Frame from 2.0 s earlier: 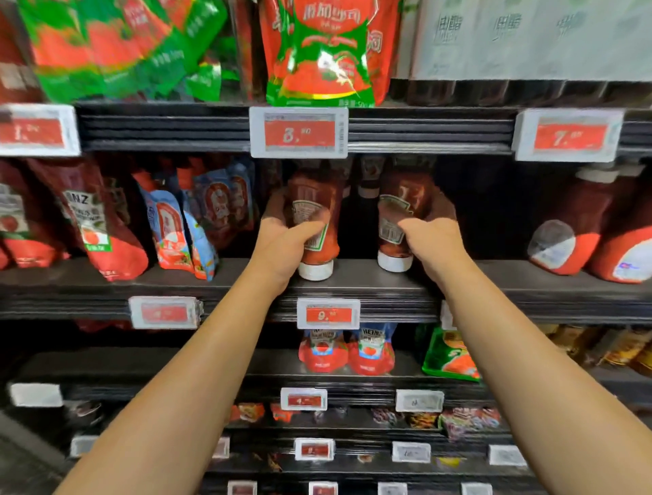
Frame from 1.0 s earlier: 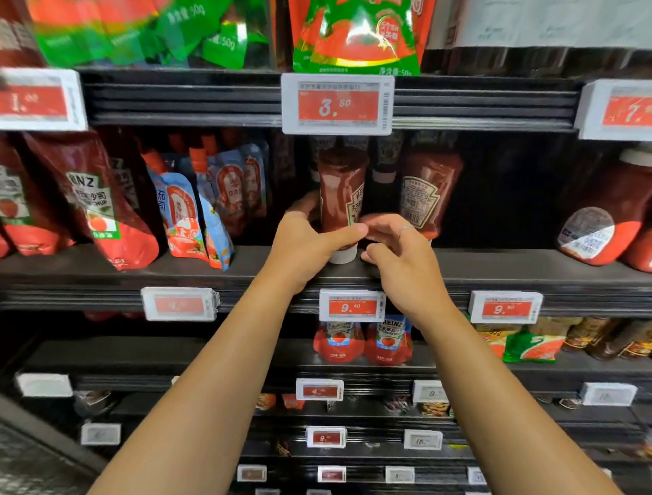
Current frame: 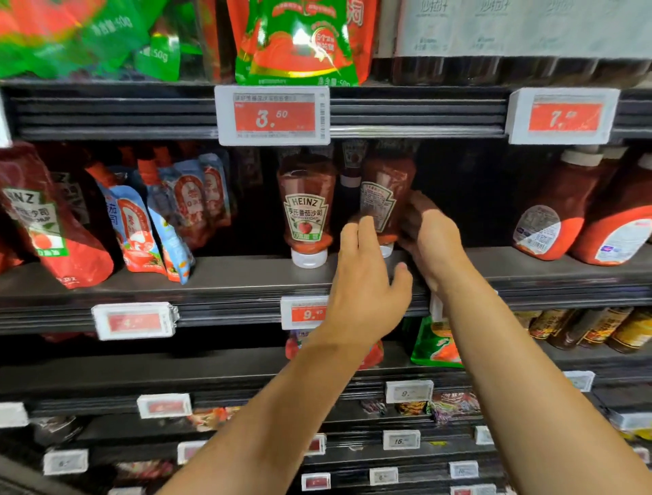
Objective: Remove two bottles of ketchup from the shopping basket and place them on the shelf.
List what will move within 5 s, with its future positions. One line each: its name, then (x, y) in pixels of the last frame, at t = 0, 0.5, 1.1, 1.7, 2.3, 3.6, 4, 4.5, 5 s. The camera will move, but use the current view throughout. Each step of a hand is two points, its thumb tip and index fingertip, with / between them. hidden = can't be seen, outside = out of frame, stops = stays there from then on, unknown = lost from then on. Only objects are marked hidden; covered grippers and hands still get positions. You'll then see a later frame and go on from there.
Heinz ketchup bottle with white cap: (307, 209) (307, 209) (306, 203) (333, 205) (379, 183) (311, 175) (281, 167) (285, 161) (286, 169)
Heinz ketchup bottle with white cap: (383, 199) (391, 199) (384, 209) (387, 208) (431, 173) (416, 157) stops
left hand: (403, 264)/(376, 221) (405, 236)/(375, 228) (324, 231)/(285, 197) (345, 231)/(314, 194) (392, 207)/(363, 138) (321, 202)/(298, 164) (292, 186)/(274, 162) (293, 181)/(279, 159) (285, 195)/(276, 188)
right hand: (412, 200)/(389, 198) (405, 215)/(394, 209) (382, 219)/(384, 200) (370, 233)/(392, 198) (424, 179)/(441, 170) (329, 167)/(323, 169) (300, 183)/(293, 167) (296, 188)/(295, 163) (311, 182)/(314, 175)

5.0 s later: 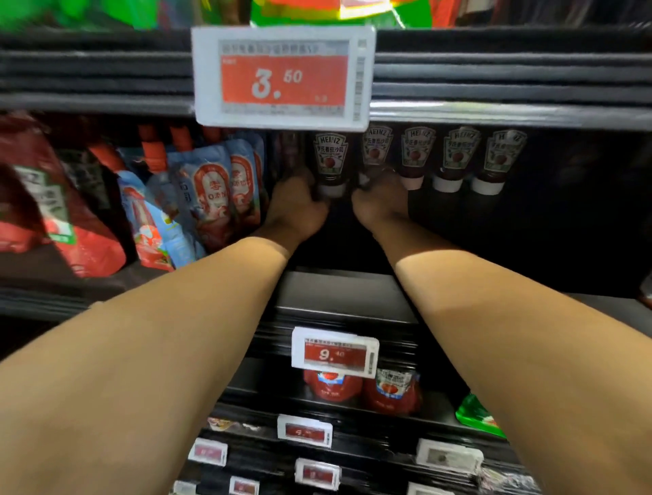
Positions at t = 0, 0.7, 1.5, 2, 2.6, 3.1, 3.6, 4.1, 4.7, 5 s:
Heinz ketchup bottle with white cap: hidden hidden hidden hidden outside outside (201, 493) (260, 299) (313, 213) (312, 210)
Heinz ketchup bottle with white cap: hidden hidden hidden hidden outside outside outside (446, 373) (477, 226) (463, 222)
left hand: (325, 193)/(316, 185) (312, 244)/(316, 233) outside outside outside outside outside/(257, 475) (282, 309)/(306, 269) (336, 237)/(336, 211) (338, 238)/(327, 198)
right hand: (357, 180)/(362, 172) (459, 318)/(468, 299) outside outside outside outside outside (384, 340)/(414, 295) (430, 228)/(469, 198) (428, 225)/(492, 182)

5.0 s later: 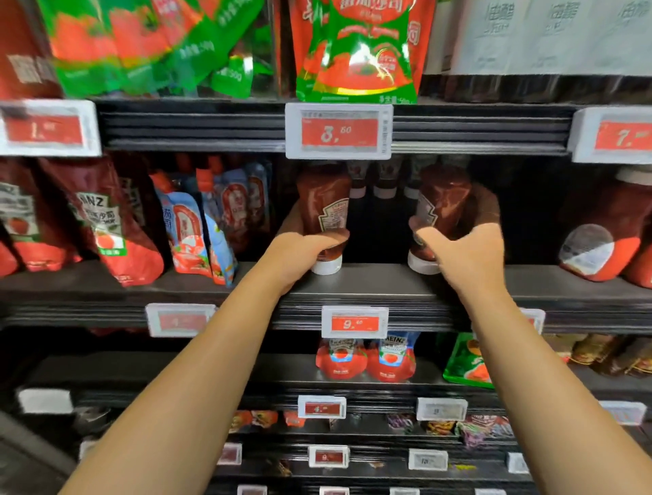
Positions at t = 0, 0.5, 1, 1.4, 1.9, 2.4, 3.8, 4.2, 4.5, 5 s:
Heinz ketchup bottle with white cap: (325, 216) (333, 205) (335, 214) (334, 212) (333, 216) (333, 216) (370, 182) (367, 180) stops
Heinz ketchup bottle with white cap: (438, 216) (436, 216) (436, 216) (436, 216) (437, 215) (436, 220) (405, 184) (399, 180) stops
left hand: (349, 235)/(332, 207) (330, 245)/(339, 247) (342, 251)/(324, 212) (339, 239)/(309, 207) (443, 264)/(418, 223) (440, 270)/(421, 245) (379, 188)/(368, 150) (371, 186)/(362, 148) (355, 189)/(293, 157) (351, 186)/(323, 178)
right hand: (414, 221)/(454, 189) (309, 217)/(353, 178) (352, 211)/(362, 193) (360, 236)/(370, 226) (455, 233)/(438, 214) (430, 249)/(444, 224) (396, 187)/(417, 160) (393, 187)/(419, 156) (386, 190)/(419, 162) (386, 191)/(406, 178)

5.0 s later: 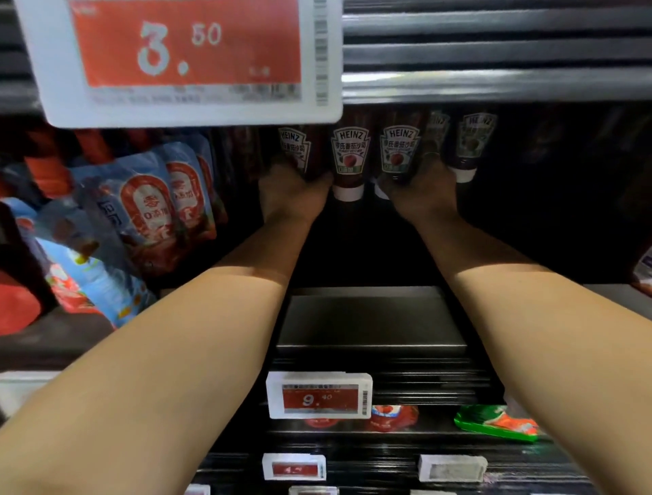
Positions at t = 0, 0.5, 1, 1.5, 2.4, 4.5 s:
Heinz ketchup bottle with white cap: (294, 153) (300, 150) (298, 152) (299, 151) (291, 167) (291, 167)
left hand: (330, 169)/(295, 159) (316, 167)/(291, 157) (338, 175)/(293, 151) (345, 181)/(287, 150) (233, 290)/(233, 278) outside
right hand: (379, 175)/(406, 156) (379, 176)/(406, 156) (374, 175)/(400, 157) (374, 176)/(406, 154) (453, 337)/(451, 330) outside

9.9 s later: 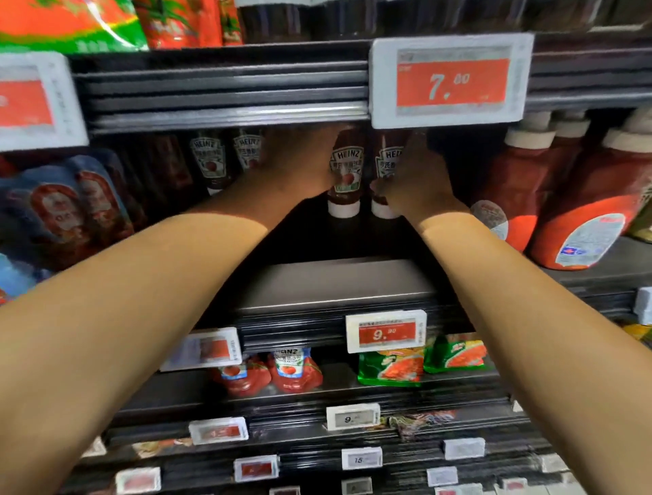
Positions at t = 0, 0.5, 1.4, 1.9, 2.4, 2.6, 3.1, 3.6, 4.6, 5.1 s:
Heinz ketchup bottle with white cap: (345, 173) (340, 163) (336, 154) (336, 154) (336, 154) (336, 154) (336, 154) (336, 154) hidden hidden
Heinz ketchup bottle with white cap: (390, 171) (375, 164) (379, 152) (379, 150) (379, 149) (379, 149) (374, 150) (374, 150) hidden hidden
left hand: (350, 179)/(345, 120) (339, 147)/(333, 120) (269, 167)/(176, 136) (258, 173)/(198, 159) (263, 174)/(187, 158) (262, 176)/(183, 160) (242, 208)/(240, 203) (166, 284)/(165, 280) outside outside
right hand: (372, 183)/(405, 143) (363, 164)/(380, 146) (341, 160)/(389, 140) (360, 166)/(390, 146) (344, 167)/(391, 145) (350, 168)/(392, 148) (347, 198)/(355, 182) (325, 317)/(328, 307) outside outside

